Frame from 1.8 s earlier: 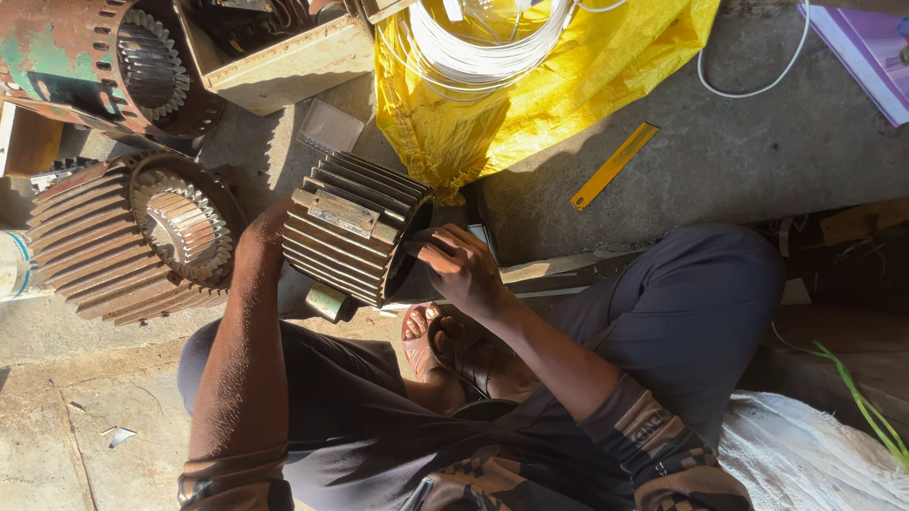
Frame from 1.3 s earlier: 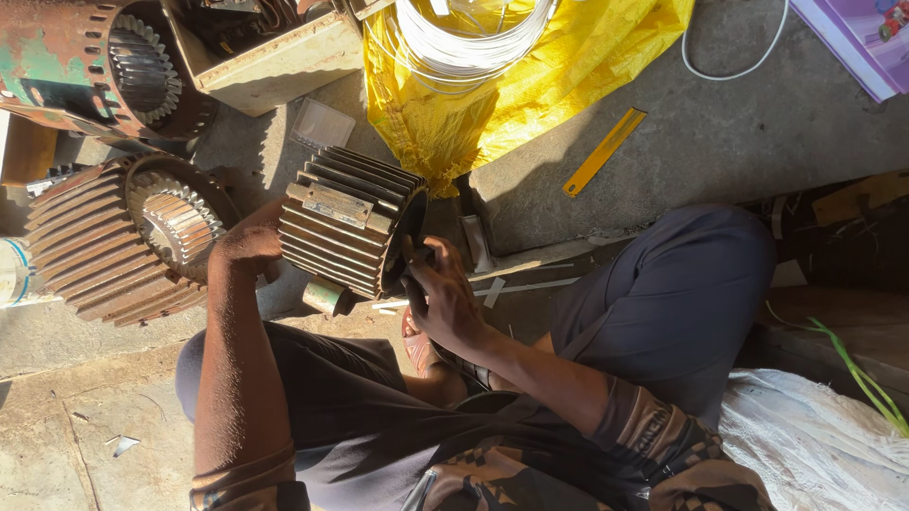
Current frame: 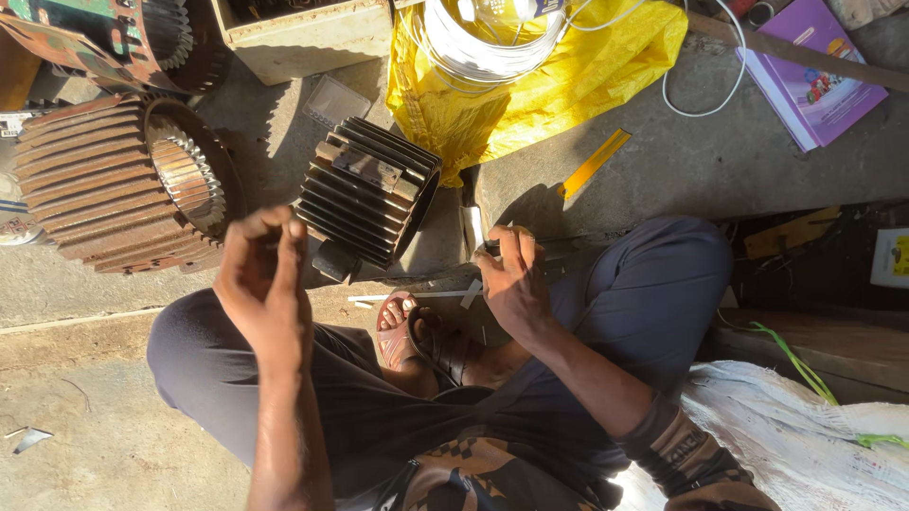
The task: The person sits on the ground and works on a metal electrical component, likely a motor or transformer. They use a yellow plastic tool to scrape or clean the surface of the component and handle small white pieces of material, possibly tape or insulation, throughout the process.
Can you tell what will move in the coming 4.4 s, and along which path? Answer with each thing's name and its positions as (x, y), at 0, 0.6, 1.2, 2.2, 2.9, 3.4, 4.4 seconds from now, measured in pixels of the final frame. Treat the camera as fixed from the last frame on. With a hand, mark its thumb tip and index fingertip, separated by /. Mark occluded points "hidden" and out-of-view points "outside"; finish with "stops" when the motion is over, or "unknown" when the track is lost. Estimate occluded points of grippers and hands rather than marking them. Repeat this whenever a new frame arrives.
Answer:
small white insulation strip: (491, 247) (494, 225) (493, 227) (473, 269) (466, 288) (475, 308) (480, 303)
left hand: (296, 232)/(290, 220) (474, 280)/(475, 271) (452, 279)/(455, 268) (478, 296)/(478, 305) (457, 294)/(460, 284) (459, 294)/(462, 288) (458, 303)/(458, 283)
right hand: (488, 272)/(477, 259) (506, 237)/(513, 233) (500, 239)/(508, 236) (480, 269)/(476, 267) (474, 285)/(472, 275) (471, 291)/(469, 281) (477, 287)/(473, 278)

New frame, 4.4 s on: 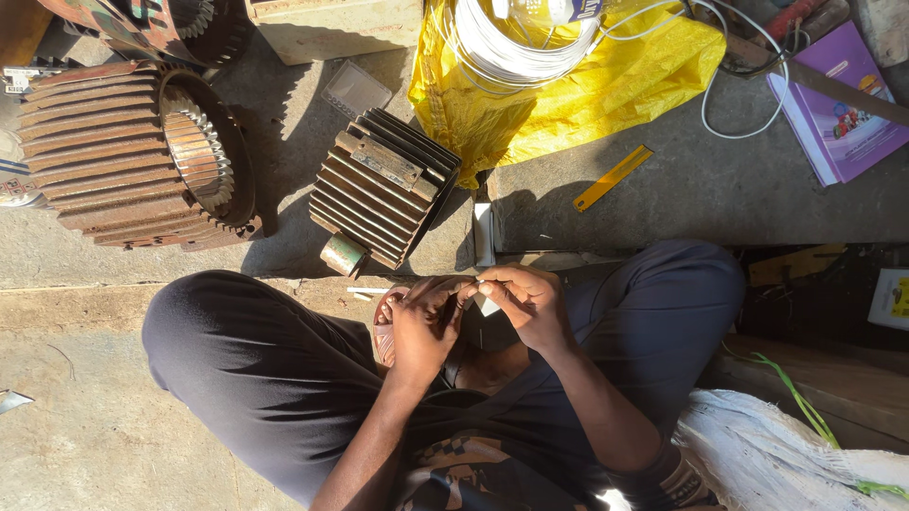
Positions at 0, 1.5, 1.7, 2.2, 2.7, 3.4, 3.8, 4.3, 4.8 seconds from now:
small white insulation strip: (487, 302) (486, 303) (488, 307) (486, 296) (475, 297) (485, 311) (501, 274) (487, 300) (475, 296)
left hand: (465, 301)/(467, 281) (483, 309)/(482, 295) (484, 307)/(486, 298) (476, 299)/(477, 286) (468, 299)/(468, 287) (474, 312)/(483, 297) (477, 302)/(470, 296) (473, 297)/(472, 287) (467, 301)/(473, 285)
right hand: (485, 286)/(482, 276) (487, 304)/(489, 295) (494, 309)/(491, 304) (491, 303)/(489, 291) (485, 302)/(484, 289) (497, 292)/(493, 303) (518, 272)/(520, 265) (487, 291)/(489, 283) (485, 290)/(485, 283)

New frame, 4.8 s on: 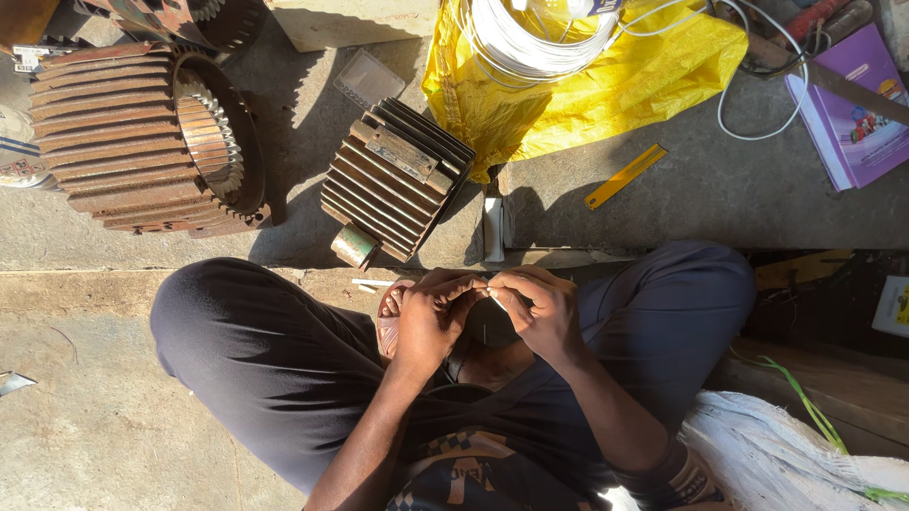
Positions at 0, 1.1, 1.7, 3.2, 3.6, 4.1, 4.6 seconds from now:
yellow utility knife: (625, 176) (625, 176) (625, 176) (625, 176) (625, 176) (652, 197) (626, 173)
small white insulation strip: (484, 291) (493, 293) (493, 294) (499, 292) (558, 224) (558, 196) (550, 185)
left hand: (476, 295)/(482, 280) (476, 302)/(478, 285) (492, 302)/(492, 288) (497, 304)/(492, 289) (561, 250)/(567, 235) (555, 234)/(572, 211) (573, 238)/(569, 201)
right hand: (494, 285)/(495, 279) (496, 292)/(495, 284) (502, 293)/(502, 284) (509, 300)/(509, 290) (595, 253)/(610, 180) (598, 224)/(632, 209) (599, 216)/(632, 199)

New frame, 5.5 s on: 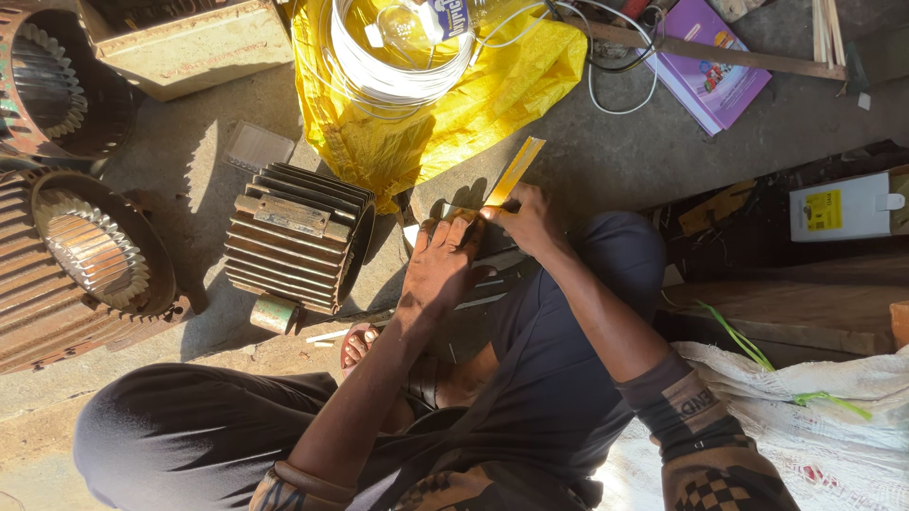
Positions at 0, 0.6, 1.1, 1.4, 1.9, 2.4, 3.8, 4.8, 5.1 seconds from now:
yellow utility knife: (513, 173) (522, 232) (487, 270) (482, 277) (495, 257) (491, 281) (536, 161) (546, 176) (521, 179)
left hand: (494, 273)/(478, 226) (464, 233)/(472, 222) (466, 193)/(464, 181) (473, 209)/(463, 193) (466, 200)/(468, 188) (464, 206)/(464, 195) (459, 239)/(461, 231) (453, 231)/(457, 214) (456, 239)/(457, 221)
right hand: (484, 211)/(492, 201) (492, 224)/(501, 220) (486, 243)/(477, 229) (488, 249)/(475, 237) (484, 241)/(483, 230) (486, 254)/(482, 242) (495, 181)/(504, 181) (496, 186)/(498, 187) (483, 204)/(491, 198)

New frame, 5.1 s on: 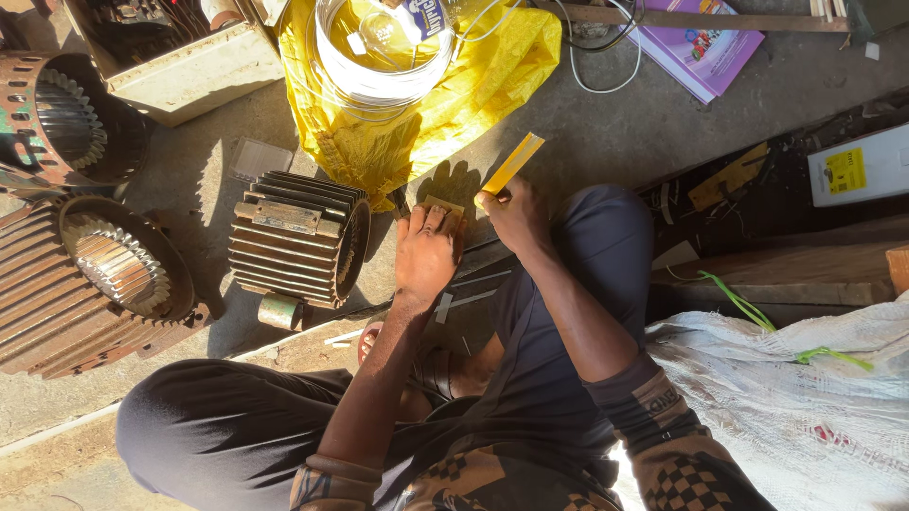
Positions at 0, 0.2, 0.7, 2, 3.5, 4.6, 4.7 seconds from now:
yellow utility knife: (511, 166) (514, 166) (505, 171) (518, 202) (476, 273) (471, 286) (493, 235)
small white insulation strip: (443, 206) (445, 208) (445, 205) hidden hidden hidden (464, 223)
left hand: (455, 232)/(455, 214) (479, 241)/(464, 221) (487, 256)/(468, 222) (465, 209)/(458, 196) (469, 208)/(454, 192) (456, 216)/(461, 200) (459, 222)/(465, 202)
right hand: (481, 196)/(488, 190) (479, 196)/(490, 189) (474, 206)/(492, 186) (487, 214)/(493, 213) (482, 258)/(467, 227) (475, 263)/(469, 244) (482, 243)/(483, 231)

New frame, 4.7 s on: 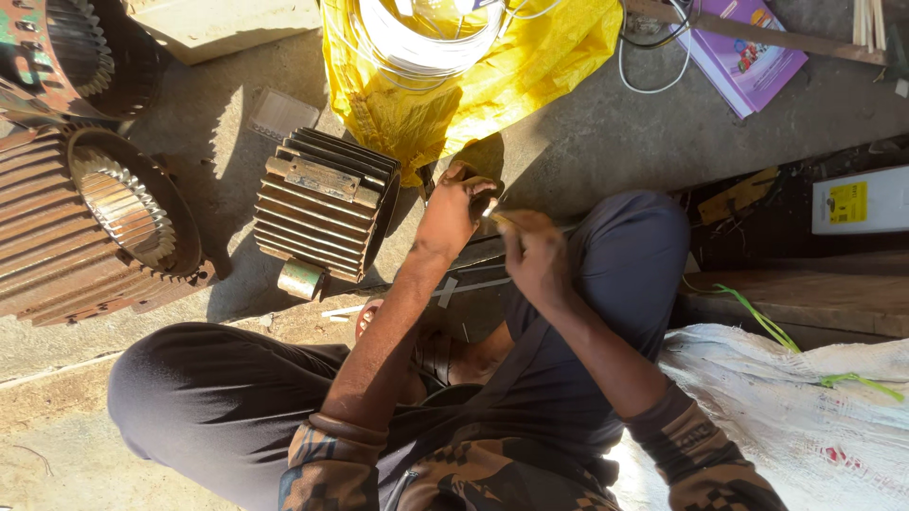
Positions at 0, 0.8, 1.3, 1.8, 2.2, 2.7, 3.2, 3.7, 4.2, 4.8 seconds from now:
yellow utility knife: (517, 221) (530, 171) stops
small white insulation strip: (490, 206) (437, 271) (439, 307) (433, 305) (433, 312) (417, 315) (378, 305) (377, 247) (368, 231) hidden
left hand: (484, 204)/(494, 185) (429, 263)/(424, 268) (420, 301)/(423, 294) (417, 305)/(422, 287) (419, 310)/(422, 295) (400, 321)/(398, 307) (373, 323)/(366, 307) (365, 308)/(369, 299) (358, 305)/(360, 299) (365, 306)/(366, 301)
right hand: (507, 229)/(509, 217) (457, 277)/(448, 263) (430, 311)/(432, 286) (427, 324)/(430, 297) (426, 326)/(428, 300) (411, 334)/(416, 300) (398, 330)/(389, 308) (379, 250)/(377, 241) (374, 234)/(371, 227) (367, 245)/(365, 233)

